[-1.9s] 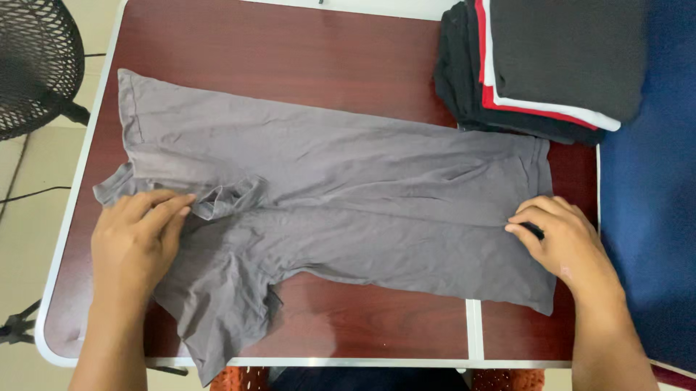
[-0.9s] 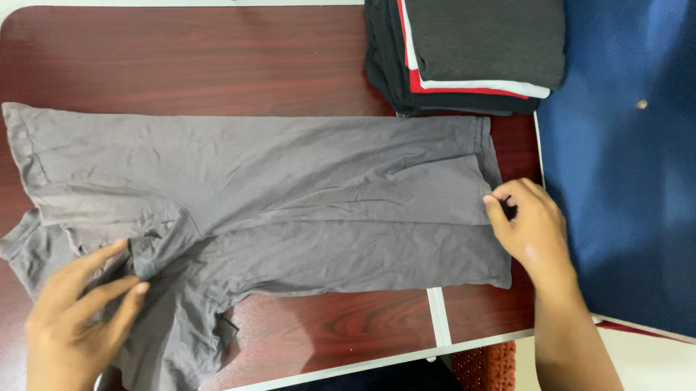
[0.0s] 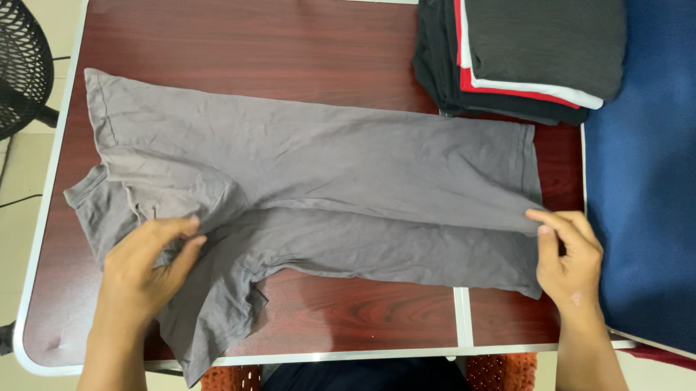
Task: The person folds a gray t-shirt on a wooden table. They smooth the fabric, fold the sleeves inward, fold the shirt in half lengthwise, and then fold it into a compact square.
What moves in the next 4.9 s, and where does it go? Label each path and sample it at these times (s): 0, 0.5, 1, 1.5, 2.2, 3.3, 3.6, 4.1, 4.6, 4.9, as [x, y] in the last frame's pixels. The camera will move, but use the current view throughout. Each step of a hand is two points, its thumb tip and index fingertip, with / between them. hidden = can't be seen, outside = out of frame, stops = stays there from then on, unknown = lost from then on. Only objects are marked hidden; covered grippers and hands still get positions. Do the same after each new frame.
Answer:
gray t-shirt: [304, 201] [302, 204] [300, 198] [293, 200] [284, 196] [309, 207] [316, 203] [326, 204] [321, 205] [318, 197]
left hand: [198, 236]/[192, 218] [212, 270]/[220, 253] [231, 133]/[208, 100] [215, 133]/[169, 96] [217, 132]/[172, 92] [455, 184]/[458, 142] [401, 184]/[389, 134] [243, 163]/[205, 119] [390, 176]/[385, 130] [280, 133]/[265, 90]
right hand: [544, 225]/[533, 212] [538, 236]/[523, 225] [400, 181]/[404, 137] [458, 172]/[485, 131] [366, 172]/[384, 122] [465, 165]/[490, 127] stops

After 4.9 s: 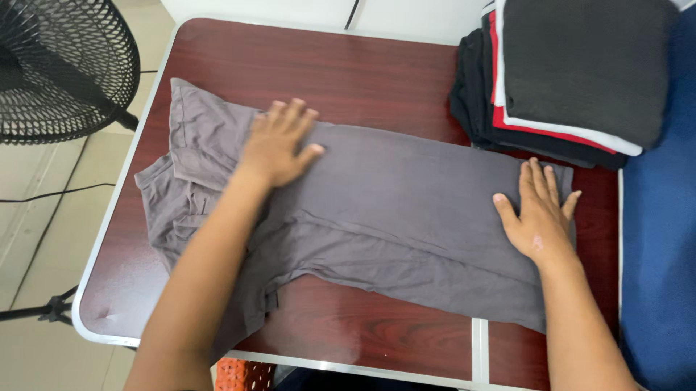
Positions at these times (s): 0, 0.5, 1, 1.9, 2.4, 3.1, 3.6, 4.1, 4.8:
gray t-shirt: [346, 212] [328, 213] [320, 215] [332, 210] [338, 211] [334, 207] [326, 210] [329, 208] [330, 202]
left hand: [319, 149]/[310, 110] [253, 119]/[252, 118] [249, 114]/[246, 117] [235, 108]/[229, 117] [236, 109]/[230, 117] [223, 112]/[200, 90] [217, 118]/[178, 88] [253, 134]/[229, 97] [167, 176]/[155, 196]
right hand: [498, 197]/[529, 163] [443, 202]/[449, 165] [369, 139]/[379, 139] [388, 130]/[395, 135] [387, 130]/[395, 133] [341, 178]/[336, 138] [350, 180]/[345, 136] [351, 179]/[348, 137] [347, 175]/[336, 148]

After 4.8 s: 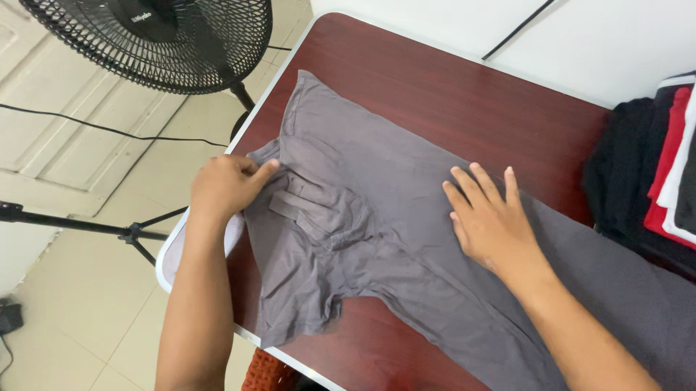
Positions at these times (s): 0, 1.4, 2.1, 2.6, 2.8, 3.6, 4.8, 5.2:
left hand: [277, 163]/[258, 177] [291, 189]/[270, 193] [300, 193]/[282, 162] [292, 192]/[279, 150] [302, 221]/[297, 162] [398, 194]/[407, 157] [447, 218]/[468, 177] [378, 185]/[384, 139]
right hand: [451, 216]/[449, 184] [367, 268]/[361, 268] [368, 268]/[352, 263] [368, 264]/[345, 250] [367, 267]/[346, 252] [404, 223]/[408, 185] [509, 264]/[547, 221] [603, 303]/[656, 271]

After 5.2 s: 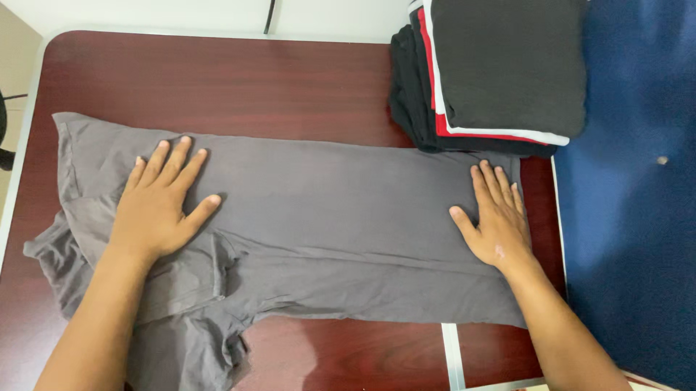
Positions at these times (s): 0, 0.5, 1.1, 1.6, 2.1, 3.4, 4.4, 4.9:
gray t-shirt: [283, 234] [278, 238] [282, 239] [283, 239] [277, 241] [278, 251] [268, 237] [265, 239]
left hand: [217, 200]/[201, 151] [222, 213]/[204, 165] [233, 209]/[210, 162] [313, 219]/[312, 170] [202, 182]/[169, 141] [162, 172]/[113, 139] [159, 174]/[110, 141] [165, 171]/[113, 143]
right hand: [454, 209]/[477, 166] [471, 204]/[496, 168] [453, 195]/[492, 160] [379, 217]/[389, 167] [420, 199]/[423, 169] [369, 220]/[381, 160] [347, 210]/[361, 157] [456, 198]/[481, 156]

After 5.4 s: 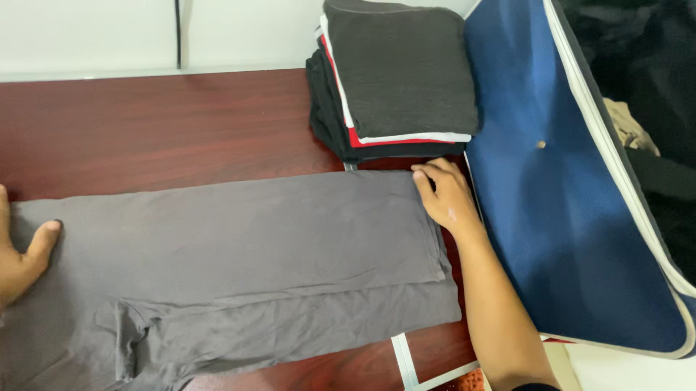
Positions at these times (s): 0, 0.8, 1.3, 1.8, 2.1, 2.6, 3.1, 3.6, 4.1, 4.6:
gray t-shirt: [190, 282] [189, 278] [218, 274] [207, 280] [206, 269] [193, 272] [188, 275] [168, 247] [215, 227] [204, 235]
left hand: [71, 216]/[21, 189] [373, 220]/[368, 176] [171, 214]/[140, 167] [96, 231]/[54, 191] [88, 223]/[45, 183] outside outside outside [73, 196]/[55, 205] [105, 188]/[78, 195]
right hand: [417, 173]/[414, 168] [418, 171]/[420, 171] [425, 167]/[428, 166] [366, 210]/[375, 169] [368, 207]/[373, 167] [377, 205]/[379, 186] outside/[134, 384] [100, 289]/[84, 291] [221, 253]/[210, 201] [404, 282]/[415, 260]

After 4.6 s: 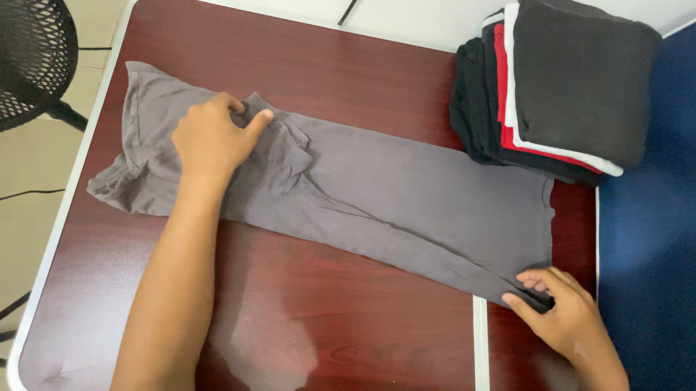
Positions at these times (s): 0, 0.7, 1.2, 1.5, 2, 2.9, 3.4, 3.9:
gray t-shirt: [332, 187] [325, 185] [334, 180] [325, 173] [337, 176] [325, 173] [339, 177] [341, 175]
left hand: [262, 115]/[237, 115] [191, 100]/[189, 76] [191, 92]/[184, 66] [189, 93]/[171, 74] [209, 81]/[189, 59] [366, 253]/[377, 203] [248, 235]/[239, 179] [162, 143]/[144, 135]
right hand: [504, 296]/[520, 278] [551, 295]/[551, 285] [568, 223]/[580, 207] [543, 204]/[567, 187] [545, 199]/[563, 192] [492, 225]/[516, 185] [519, 223]/[535, 192] [451, 219]/[455, 191]

